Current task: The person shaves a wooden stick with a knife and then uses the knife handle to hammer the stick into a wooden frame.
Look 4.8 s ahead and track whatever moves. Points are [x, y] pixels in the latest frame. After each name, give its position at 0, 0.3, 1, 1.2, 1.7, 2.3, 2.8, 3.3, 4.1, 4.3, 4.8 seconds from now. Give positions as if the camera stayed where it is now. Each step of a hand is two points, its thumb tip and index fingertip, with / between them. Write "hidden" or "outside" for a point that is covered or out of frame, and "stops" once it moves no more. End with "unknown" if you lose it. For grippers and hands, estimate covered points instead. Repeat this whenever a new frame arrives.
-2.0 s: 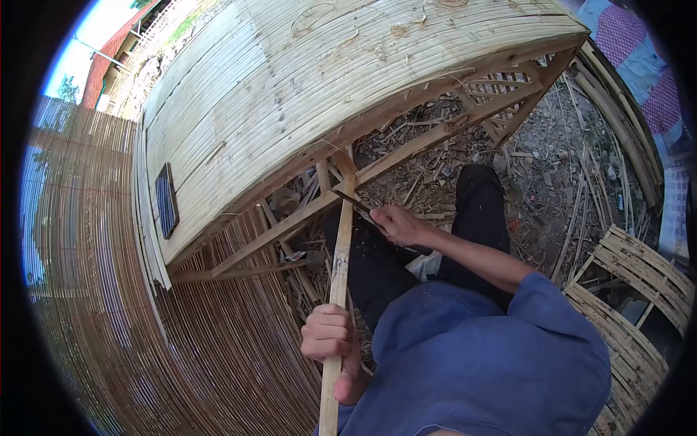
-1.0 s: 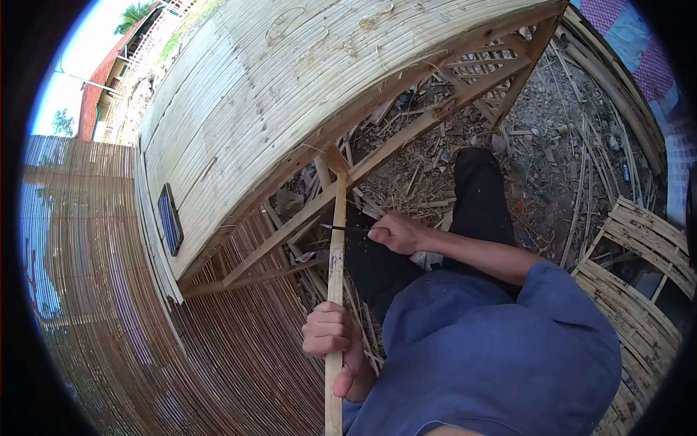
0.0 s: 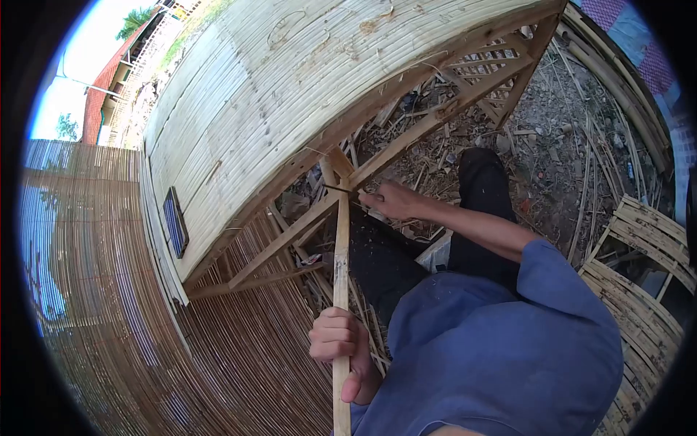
long flat bamboo stick: [341, 298] [337, 295] [334, 295] [333, 294] [310, 289] [208, 323] [155, 251] [158, 253] [164, 244] [174, 263] [138, 231]
knife with metal handle: [359, 194] [356, 191] [368, 202] [370, 202] [427, 238] [436, 219] [410, 217] [356, 209] [365, 210] [376, 207] [424, 228]
left hand: [350, 406]/[348, 350] [345, 404]/[345, 350] [343, 402]/[343, 345] [342, 401]/[343, 346] [310, 396]/[326, 344] [181, 307]/[232, 294] [147, 215]/[191, 236] [148, 215]/[193, 239] [158, 208]/[207, 233] [169, 232]/[217, 243] [147, 231]/[181, 202]
right hand: [360, 198]/[391, 211] [358, 194]/[389, 212] [365, 203]/[391, 225] [363, 199]/[392, 223] [407, 224]/[420, 240] [433, 237]/[437, 221] [404, 230]/[408, 224] [355, 222]/[355, 208] [366, 218]/[372, 226] [374, 214]/[381, 225] [419, 235]/[426, 243]

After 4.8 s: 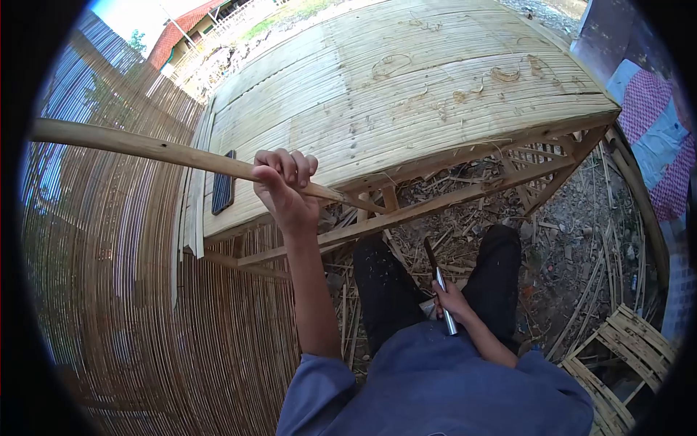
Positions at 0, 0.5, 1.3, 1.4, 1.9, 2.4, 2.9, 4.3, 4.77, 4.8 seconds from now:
long flat bamboo stick: [231, 167] [246, 179] [351, 279] [381, 258] [378, 279] [377, 282] stops
knife with metal handle: [439, 278] [450, 271] [411, 245] [413, 248] [408, 271] [408, 272] [414, 252] [420, 246] [423, 240] [422, 240]
left hand: [246, 172]/[277, 166] [245, 191]/[301, 183] [336, 313]/[350, 290] [353, 338]/[353, 306] [367, 352]/[362, 330] [360, 362]/[364, 332] [361, 368]/[363, 335] [356, 372]/[361, 335] stops
right hand: [433, 282]/[435, 291] [441, 283]/[443, 282] [412, 267]/[413, 259] [414, 270]/[417, 263] [415, 287]/[424, 282] [422, 281]/[425, 281] [423, 273]/[426, 273] [420, 270]/[427, 267] [417, 267]/[424, 270] [418, 264]/[425, 269]

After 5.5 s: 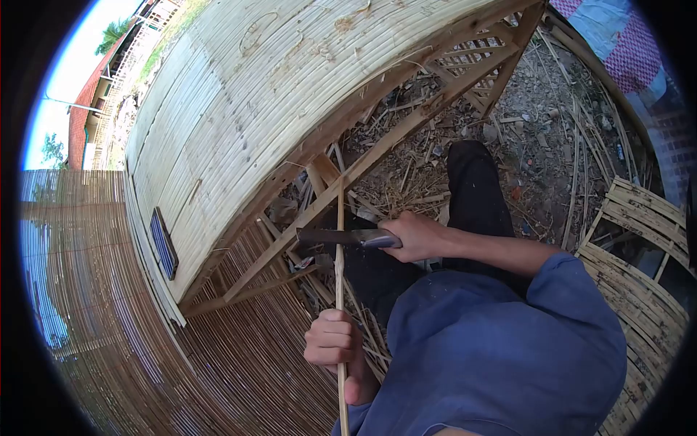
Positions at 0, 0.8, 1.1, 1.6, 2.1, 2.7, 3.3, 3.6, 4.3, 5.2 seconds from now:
long flat bamboo stick: [340, 300] [345, 302] [348, 300] [346, 311] [342, 307] [339, 300] [346, 301] [346, 298] [251, 320] [206, 283]
knife with metal handle: [359, 238] [364, 239] [367, 257] [367, 259] [381, 198] [371, 226] [374, 218] [377, 224] [397, 217] [412, 215]
left hand: [351, 409]/[346, 355] [367, 408]/[353, 355] [370, 392]/[355, 353] [368, 411]/[349, 359] [382, 401]/[347, 360] [375, 406]/[341, 357] [386, 401]/[349, 356] [388, 401]/[352, 355] [212, 352]/[257, 333] [137, 358]/[163, 313]
right hand: [386, 249]/[391, 240] [398, 239]/[396, 233] [400, 252]/[403, 247] [394, 267]/[401, 263] [402, 217]/[407, 216] [399, 236]/[398, 230] [397, 233]/[399, 229] [405, 233]/[403, 225] [398, 235]/[402, 224] [408, 223]/[413, 230]

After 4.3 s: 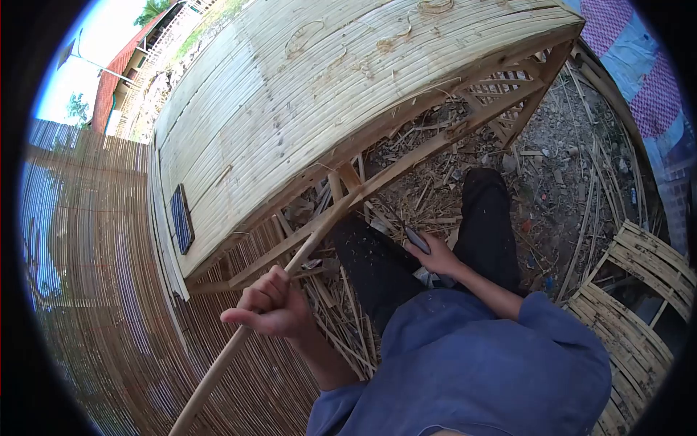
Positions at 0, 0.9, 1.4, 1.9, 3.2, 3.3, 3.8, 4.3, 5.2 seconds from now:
long flat bamboo stick: [261, 300] [229, 257] [209, 266] [162, 263] [324, 287] [330, 287] [327, 286] [336, 291] [341, 298]
knife with metal handle: [409, 231] [423, 231] [422, 234] [423, 233] [382, 236] [394, 215] [373, 237] [373, 258] [366, 257]
left hand: [219, 323]/[264, 313] [145, 313]/[181, 277] [129, 339]/[160, 286] [126, 291]/[170, 242] [283, 336]/[320, 340] [296, 335]/[328, 337] [296, 326]/[323, 331] [316, 328]/[335, 334] [320, 335]/[339, 343]
right hand: [407, 247]/[413, 238] [418, 238]/[422, 246] [416, 240]/[421, 249] [418, 239]/[421, 247] [385, 248]/[392, 245] [398, 225]/[404, 226] [384, 247]/[399, 256] [386, 266]/[403, 268] [381, 270]/[396, 259]

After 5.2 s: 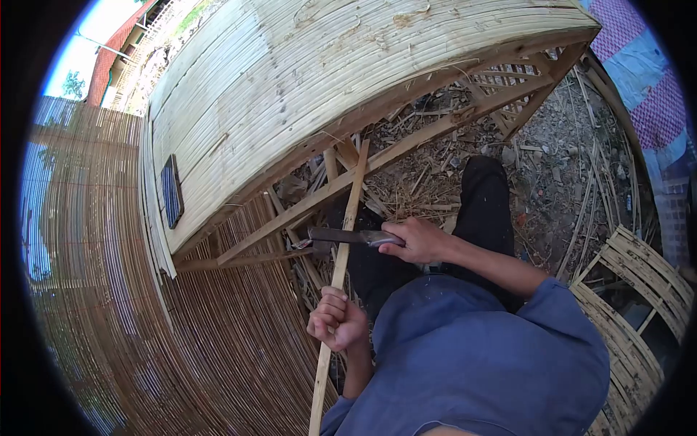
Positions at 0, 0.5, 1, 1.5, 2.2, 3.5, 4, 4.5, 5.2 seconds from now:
knife with metal handle: [365, 237] [371, 252] [383, 182] [371, 234] [369, 248] [369, 239] [381, 184] [398, 217] [386, 215]
left hand: [314, 318]/[334, 328] [329, 314]/[340, 320] [326, 318]/[339, 326] [319, 314]/[334, 323] [321, 325]/[336, 331] [317, 324]/[335, 332] [326, 332]/[338, 336] [335, 342]/[346, 326] [333, 328]/[338, 319]
right hand: [380, 251]/[395, 241] [390, 257]/[407, 243] [387, 203]/[402, 205] [387, 231]/[399, 227] [388, 253]/[404, 240] [384, 246]/[398, 238] [389, 196]/[402, 207] [407, 235]/[415, 226] [392, 216]/[406, 208]

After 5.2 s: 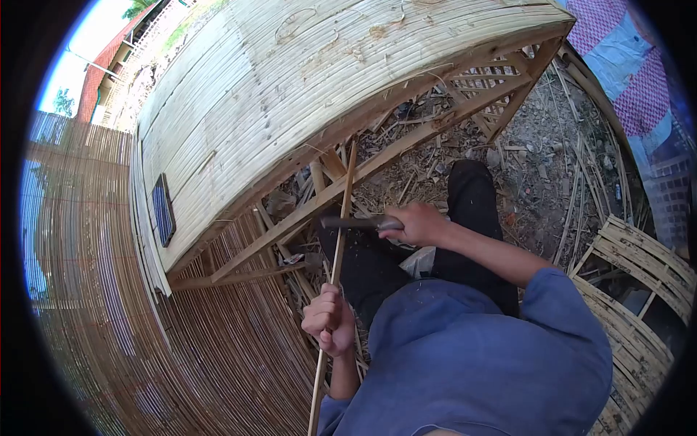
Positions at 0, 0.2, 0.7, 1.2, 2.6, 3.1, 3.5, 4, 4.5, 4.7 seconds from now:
long flat bamboo stick: [335, 278] [335, 278] [336, 284] [339, 292] [322, 290] [319, 287] [331, 286] [333, 292] [330, 302] [329, 297]
knife with metal handle: [372, 223] [365, 227] [363, 217] [359, 251] [366, 202] [366, 202] [358, 214] [369, 219] [380, 174] [358, 244]
left hand: [326, 335]/[331, 327] [323, 338]/[331, 331] [326, 338]/[337, 334] [333, 349]/[341, 341] [330, 350]/[321, 336] [322, 349]/[317, 332] [335, 358]/[331, 342] [337, 360]/[329, 347] [331, 370]/[329, 352] [328, 371]/[327, 355]
right hand: [379, 223]/[392, 215] [375, 239]/[388, 226] [367, 225]/[383, 218] [372, 258]/[385, 240] [369, 216]/[388, 217] [369, 215]/[386, 212] [367, 222]/[383, 217] [378, 225]/[395, 223] [381, 179]/[397, 187] [367, 244]/[386, 236]

